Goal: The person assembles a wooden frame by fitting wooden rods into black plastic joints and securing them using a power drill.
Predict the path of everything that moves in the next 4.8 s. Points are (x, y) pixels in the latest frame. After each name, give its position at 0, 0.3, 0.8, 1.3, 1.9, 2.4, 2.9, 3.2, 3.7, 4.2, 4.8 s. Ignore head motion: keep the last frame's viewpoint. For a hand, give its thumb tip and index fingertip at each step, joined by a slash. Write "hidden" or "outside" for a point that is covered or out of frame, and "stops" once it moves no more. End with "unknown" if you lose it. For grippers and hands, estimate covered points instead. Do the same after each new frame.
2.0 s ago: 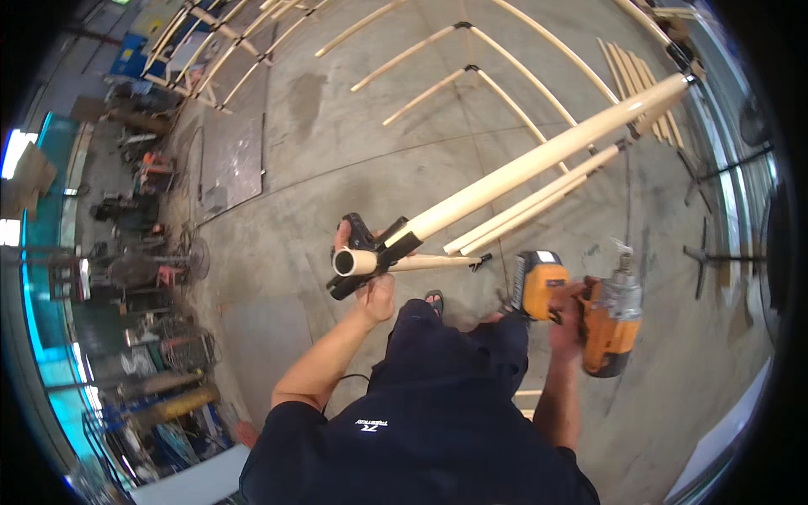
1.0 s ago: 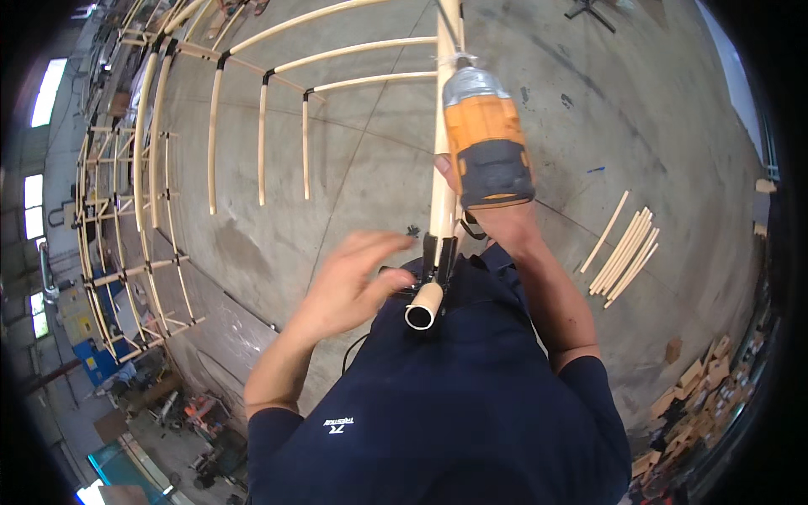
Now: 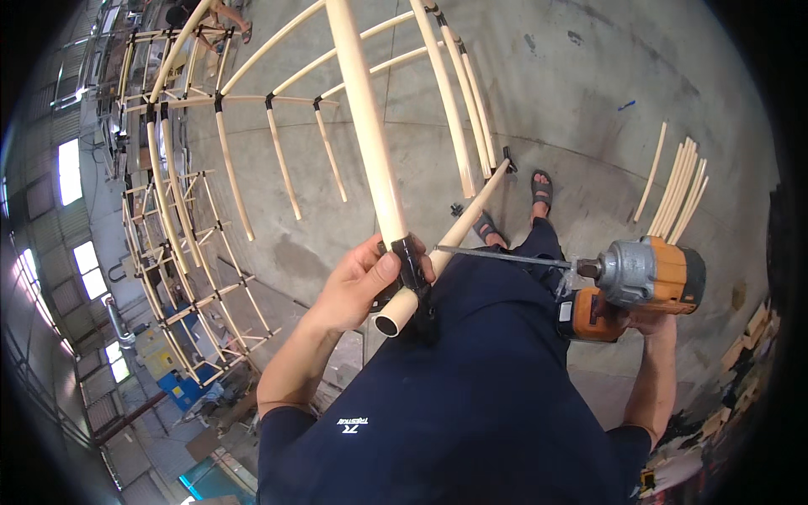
orange cordless power drill: (641, 280) (626, 290) (640, 285) (636, 280) (646, 285) (636, 281) (641, 279) (647, 277) (648, 277) (683, 231) (621, 235)
long beige pole with a blue mark: (457, 234) (459, 236) (454, 221) (466, 227) (449, 229) (462, 235) (456, 236) (454, 236) (450, 232) (444, 232) (478, 239)
left hand: (391, 254)/(422, 248) (398, 246)/(421, 254) (406, 213)/(426, 197) (377, 173)/(418, 190) (388, 173)/(424, 193) (381, 173)/(417, 194) (378, 175)/(416, 197) (379, 175)/(418, 195) (383, 175)/(422, 193) (401, 180)/(433, 187) (476, 246)/(475, 215)
right hand: (643, 299)/(609, 277) (628, 316)/(611, 278) (611, 316)/(614, 268) (603, 322)/(617, 273) (603, 326)/(610, 288) (610, 318)/(616, 267) (615, 312)/(618, 264) (620, 304)/(622, 258) (625, 293)/(624, 252) (683, 225)/(664, 207) (615, 227)/(619, 229)

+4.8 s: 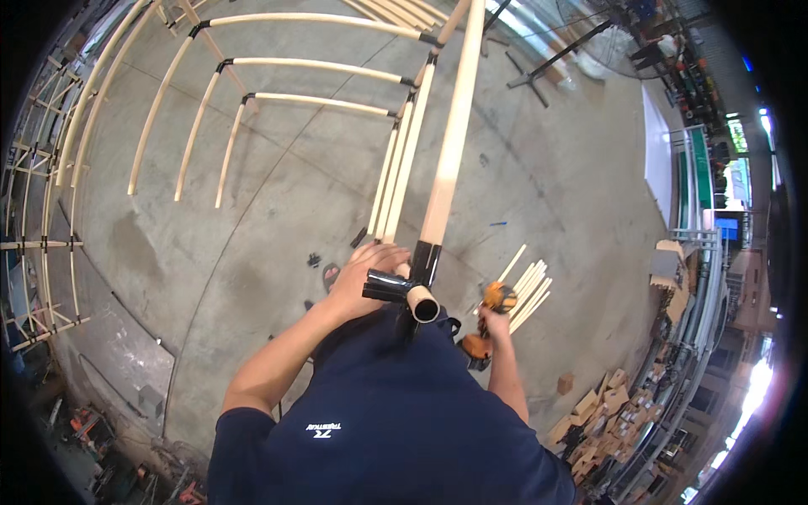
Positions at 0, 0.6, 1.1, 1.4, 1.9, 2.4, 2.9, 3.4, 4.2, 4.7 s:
orange cordless power drill: (495, 307) (491, 284) (493, 279) (488, 259) (462, 222) (470, 246) (460, 247) stops
long beige pole with a blue mark: (407, 275) (390, 263) (390, 263) (390, 263) (381, 277) (386, 253) (384, 251) (382, 223) (380, 240) (376, 233)
beige rod: (410, 145) (410, 145) (410, 145) (410, 145) (410, 145) (410, 145) (410, 145) (405, 155) (401, 171) (401, 172)
left hand: (398, 282)/(408, 255) (371, 311)/(357, 303) (407, 313)/(391, 301) (398, 269)/(376, 256) (383, 272)/(373, 254) (379, 246)/(361, 238) (384, 244)/(367, 230) (389, 225)/(376, 218) (387, 226)/(374, 215) (383, 223)/(370, 209)
right hand: (480, 305)/(483, 308) (486, 299)/(489, 300) (490, 291)/(495, 291) (488, 273)/(493, 273) (462, 231)/(464, 223) (449, 229)/(452, 222) (445, 197)/(447, 190) (396, 190)/(375, 194) (400, 198)/(378, 197) (379, 225)/(367, 225)

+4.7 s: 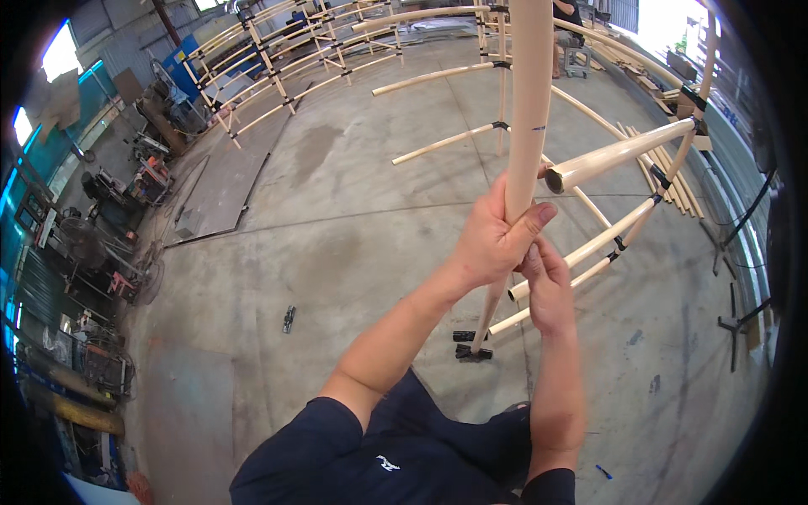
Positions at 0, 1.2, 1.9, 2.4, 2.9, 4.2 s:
long beige pole with a blue mark: (523, 183) (490, 276) (503, 257) (518, 227) (511, 235) (519, 177)
black pipe joint: hidden (484, 353) (480, 320) (483, 308) (496, 206) (516, 62)
left hand: (545, 207)/(539, 171) (469, 360)/(470, 350) (476, 323)/(487, 315) (474, 294)/(486, 293) (468, 181)/(511, 184) (494, 56)/(547, 77)
right hand: (528, 249)/(511, 239) (508, 293)/(514, 275) (501, 295)/(510, 267) (497, 289)/(513, 266) (489, 303)/(504, 279) (544, 96)/(559, 70)

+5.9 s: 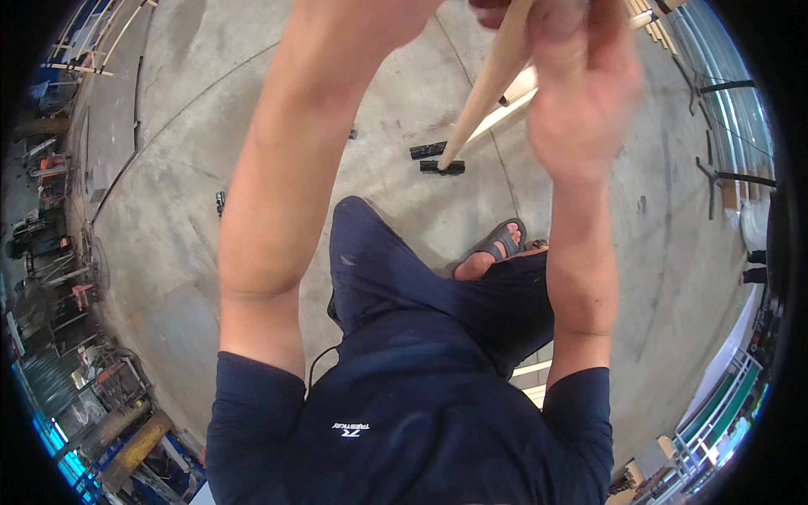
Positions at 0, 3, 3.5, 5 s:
long beige pole with a blue mark: (502, 63) (490, 134) (611, 238) (572, 7)
black pipe joint: (442, 167) (450, 182) (451, 178) (525, 94)
right hand: outside (450, 146)/(449, 151) (467, 264)/(473, 270) outside

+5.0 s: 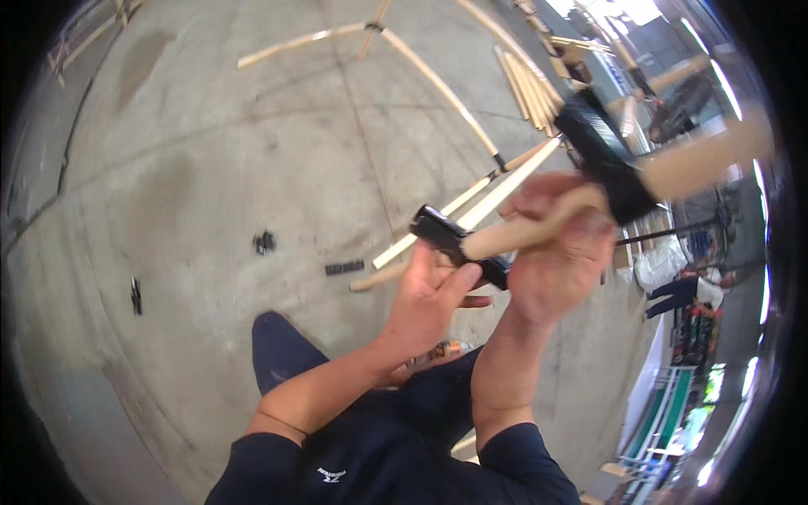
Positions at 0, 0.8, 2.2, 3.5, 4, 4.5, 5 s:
long beige pole with a blue mark: (537, 230) (581, 155) (480, 164) (440, 135) (432, 116) (475, 126) (469, 113)
black pipe joint: (603, 158) (672, 73) (492, 87) (416, 173) (434, 134) (412, 153) (420, 155)
black pipe joint: (461, 246) (452, 235) (450, 229) (447, 226) (453, 226) (451, 200) (446, 213)
left hand: (473, 266)/(457, 227) (462, 255)/(460, 230) (477, 255)/(452, 207) (458, 233)/(441, 202) (462, 225)/(430, 187) (475, 224)/(456, 202) (446, 221)/(426, 173)
right hand: (594, 217)/(567, 178) (704, 147)/(684, 101) (545, 198)/(500, 161) (483, 237)/(496, 182) (507, 231)/(526, 176) (514, 226)/(549, 184) (469, 227)/(500, 183)

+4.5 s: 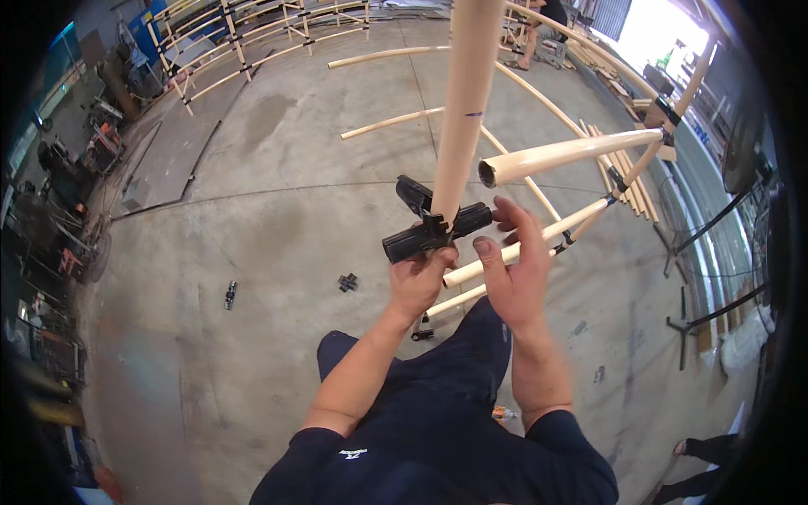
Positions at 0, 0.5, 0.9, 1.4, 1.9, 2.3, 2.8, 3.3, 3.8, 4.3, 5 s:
long beige pole with a blue mark: (452, 177) (452, 169) (458, 175) (427, 177) (439, 163) (348, 157) (362, 154) (341, 168) (353, 142) (354, 136) (337, 117)
black pipe joint: (418, 202) (419, 202) (427, 201) (404, 208) (384, 204) (345, 196) (347, 186) (332, 199) (335, 181) (332, 176) (316, 162)
black pipe joint: (437, 232) (424, 238) (434, 247) (426, 246) (418, 223) (375, 222) (385, 207) (371, 214) (383, 198) (387, 195) (379, 192)
beige rod: (571, 150) (571, 150) (571, 150) (571, 150) (571, 150) (571, 150) (564, 158) (567, 151) (574, 153) (584, 153) (593, 154)
left hand: (454, 251)/(446, 236) (441, 252)/(425, 215) (448, 264)/(436, 224) (432, 269)/(427, 223) outside (302, 217)/(317, 200) (390, 222)/(404, 210) (350, 235)/(376, 212) (368, 219)/(384, 205) (363, 218)/(391, 195) (332, 212)/(385, 176)
right hand: (469, 245)/(493, 208) (418, 238)/(444, 208) (457, 239)/(474, 210) (424, 274)/(433, 252) (389, 251)/(432, 219) (365, 246)/(406, 213) (477, 192)/(470, 173) (530, 156)/(498, 150) (530, 154)/(501, 145) (527, 157)/(496, 152) (530, 152)/(505, 141)

